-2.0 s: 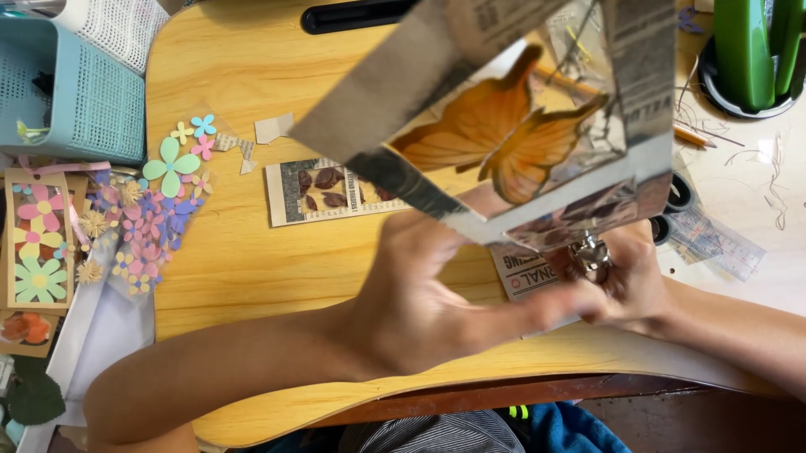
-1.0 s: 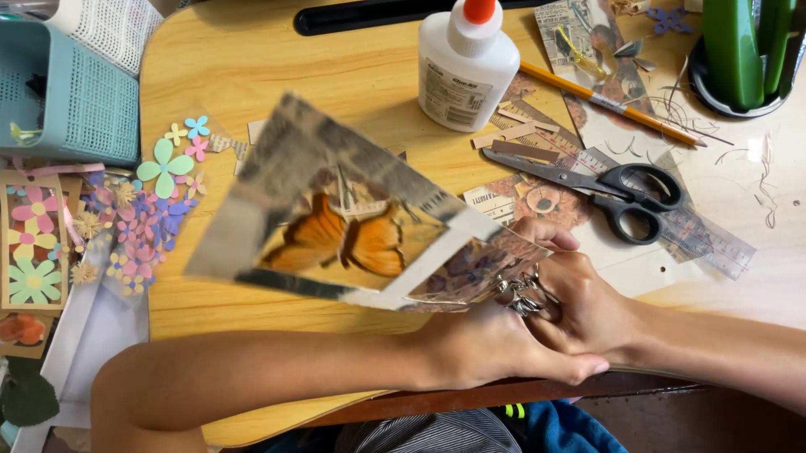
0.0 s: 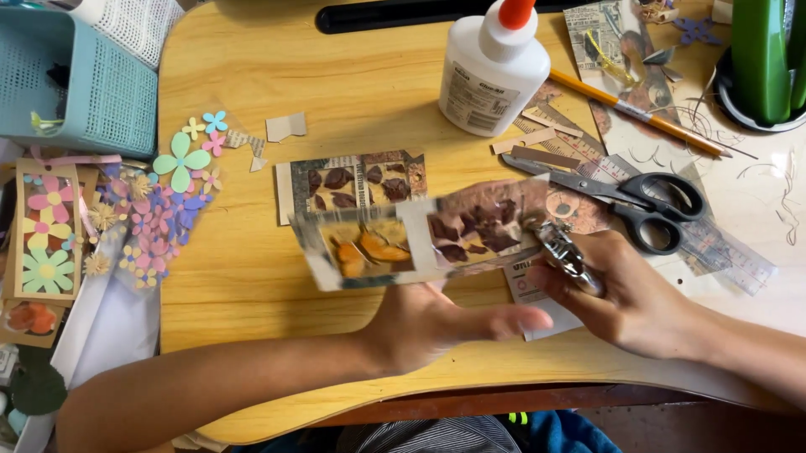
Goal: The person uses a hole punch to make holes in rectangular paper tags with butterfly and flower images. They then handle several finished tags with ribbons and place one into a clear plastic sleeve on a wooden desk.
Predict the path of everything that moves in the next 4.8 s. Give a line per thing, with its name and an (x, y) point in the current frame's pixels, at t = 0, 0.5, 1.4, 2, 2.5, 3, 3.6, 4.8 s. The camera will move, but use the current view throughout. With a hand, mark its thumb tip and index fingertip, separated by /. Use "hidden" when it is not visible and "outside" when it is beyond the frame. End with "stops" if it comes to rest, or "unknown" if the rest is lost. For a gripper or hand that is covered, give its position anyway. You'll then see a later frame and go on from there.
butterfly paper tag: (422, 239) (393, 238) (512, 342) (313, 149) (354, 94) (358, 103) (464, 205) (486, 206)
metal hole punch: (564, 255) (547, 265) (555, 246) (556, 254) (532, 263) (525, 268) (509, 305) (509, 305)
left hand: (513, 348)/(528, 322) (491, 240)/(486, 204) (501, 364)/(500, 341) (429, 150)/(421, 150) (412, 136)/(415, 135) (428, 147)/(424, 121) (518, 256)/(521, 225) (498, 234)/(499, 225)
right hand: (541, 281)/(565, 304) (545, 278)/(525, 247) (585, 231)/(562, 212) (590, 223)/(568, 200) (535, 264)/(536, 221) (523, 283)/(529, 231) (565, 246)/(559, 238) (586, 224)/(590, 211)

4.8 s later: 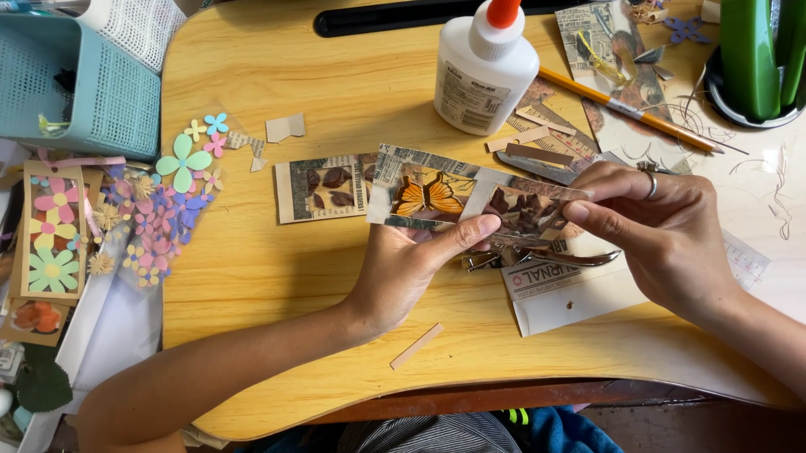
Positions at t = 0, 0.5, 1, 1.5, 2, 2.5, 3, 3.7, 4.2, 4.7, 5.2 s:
butterfly paper tag: (476, 199) (476, 201) (533, 228) (557, 233) (533, 244) (469, 207) (435, 180) (369, 115) (456, 113) (421, 147) (364, 144)
newsprint tag with dark petals: (334, 187) (334, 187) (334, 187) (365, 189) (326, 153) (327, 167) (347, 180) (288, 139) (349, 140) (316, 124) (328, 148)
left hand: (488, 225)/(488, 217) (492, 229)/(496, 215) (494, 303)/(510, 218) (374, 218)/(379, 134) (340, 119)/(368, 96) (363, 151)/(368, 98) (407, 187)/(393, 118) (374, 144)/(378, 123) (394, 151)/(400, 115) (381, 164)/(390, 131) (406, 171)/(416, 133)
right hand: (574, 215)/(577, 203) (573, 211)/(579, 204) (627, 190)/(631, 187) (626, 162)/(612, 163) (604, 181)/(581, 187) (510, 150)/(503, 141) (485, 129)/(479, 124) (442, 173)/(428, 153) (436, 180)/(415, 150) (431, 195)/(410, 198) (442, 194)/(402, 192)

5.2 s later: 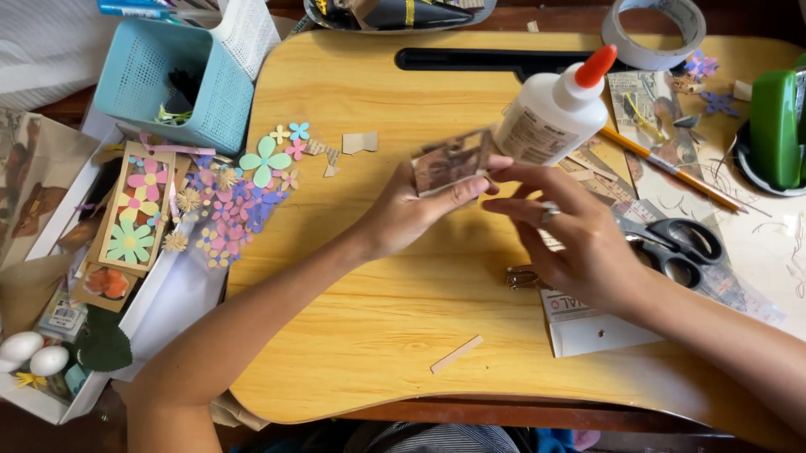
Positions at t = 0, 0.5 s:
butterfly paper tag: (458, 164) (439, 159)
newsprint tag with dark petals: (443, 164) (428, 155)
left hand: (494, 190)/(505, 160) (478, 184)/(490, 160)
right hand: (521, 214)/(488, 208) (675, 247)/(647, 234)

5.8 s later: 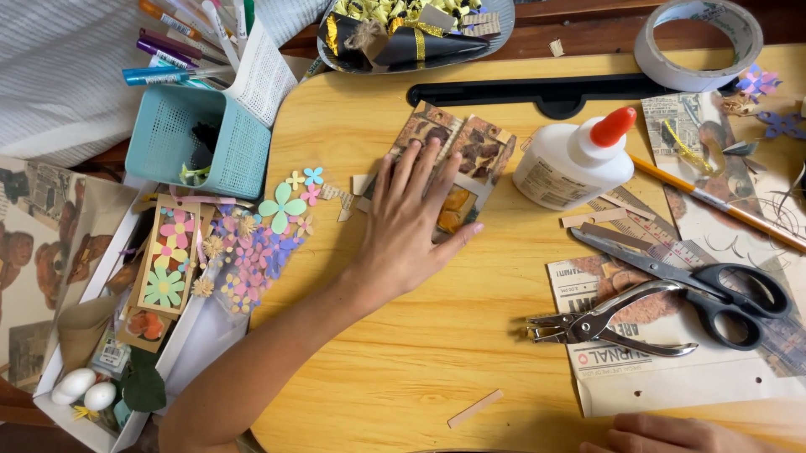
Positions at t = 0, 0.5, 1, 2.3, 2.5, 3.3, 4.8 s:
butterfly paper tag: (469, 174) (458, 163) (464, 150) stops
newsprint tag with dark petals: (416, 145) (400, 141) (401, 140) (393, 155) stops
metal hole punch: (602, 323) (602, 323) (602, 323) (685, 292) outside outside outside
white glue bottle: (573, 164) (573, 164) (573, 164) (532, 116) (533, 111) (541, 114) (541, 114)
left hand: (478, 229)/(458, 157) (459, 199)/(438, 159) (469, 218)/(474, 161) (553, 156)/(535, 99) (546, 152)/(528, 86) (521, 340)/(530, 328) (567, 371)/(498, 368)

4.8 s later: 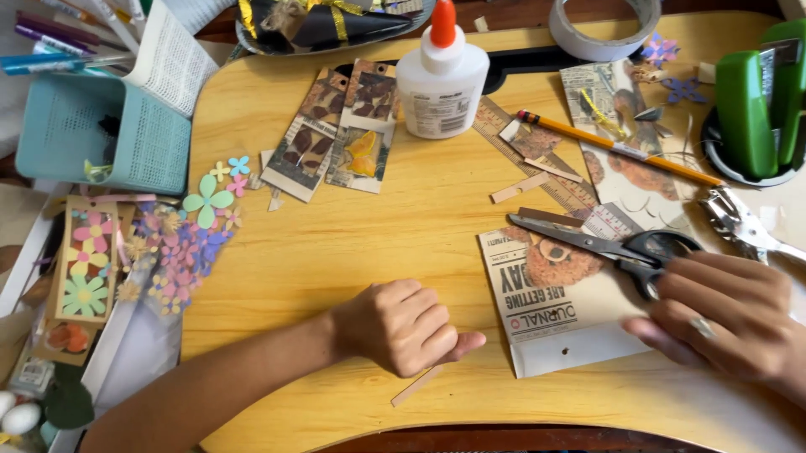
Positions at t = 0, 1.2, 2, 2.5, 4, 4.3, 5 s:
pastel flower tag with pink ribbon: (86, 262) (86, 262) (86, 262) (86, 262) hidden (52, 339) (500, 290)
stack of ribboned tags with orange flowers: (68, 335) (68, 335) (68, 335) (68, 335) hidden (94, 385) (464, 282)
left hand: (486, 339)/(421, 343) (447, 282)/(395, 305) (450, 292)/(395, 313) (449, 272)/(406, 293) unknown
right hand: (619, 324)/(657, 317) (614, 421)/(668, 417) (595, 428)/(657, 402) (589, 422)/(639, 399) (580, 420)/(629, 392) (578, 417)/(622, 395) (525, 300)/(527, 293)

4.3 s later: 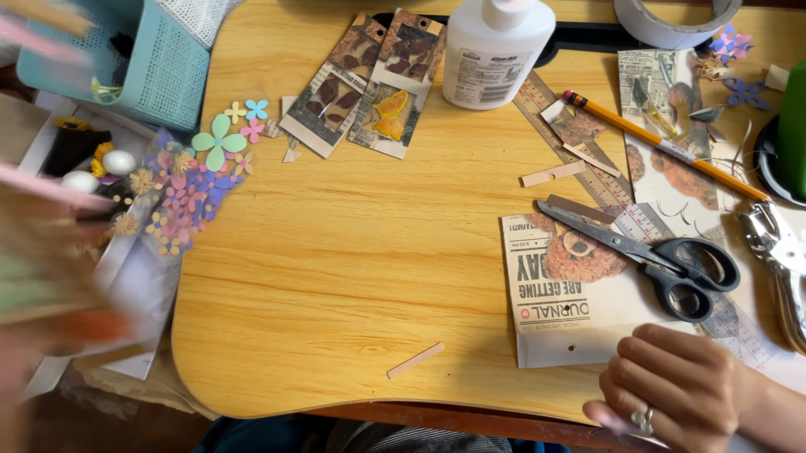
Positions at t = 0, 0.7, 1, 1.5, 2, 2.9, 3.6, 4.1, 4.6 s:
pastel flower tag with pink ribbon: (32, 258) (517, 276) (566, 256) (623, 217) (571, 242) (655, 209) (663, 205) (659, 213) (653, 217)
clear window tag with orange flower and pink ribbon: hidden hidden (516, 235) (518, 223) (532, 222) (625, 194) (637, 193) (642, 206) (628, 199)
stack of ribboned tags with orange flowers: (76, 315) (481, 263) (475, 258) (463, 256) (476, 255) (481, 245) (485, 245) stops
left hand: outside/(72, 186) (522, 313)/(528, 265) (478, 267)/(481, 257) (489, 268)/(484, 246) (508, 287)/(509, 264) (491, 257)/(494, 232) (473, 249)/(470, 249) (477, 247)/(477, 235) (479, 248)/(480, 233)
right hand: (582, 416)/(630, 400) (543, 290)/(545, 283) (592, 252)/(573, 247) (648, 214)/(644, 209) (575, 274)/(578, 267) (657, 232)/(634, 192) (669, 220)/(649, 175) (656, 231)/(631, 215) (654, 236)/(618, 213)

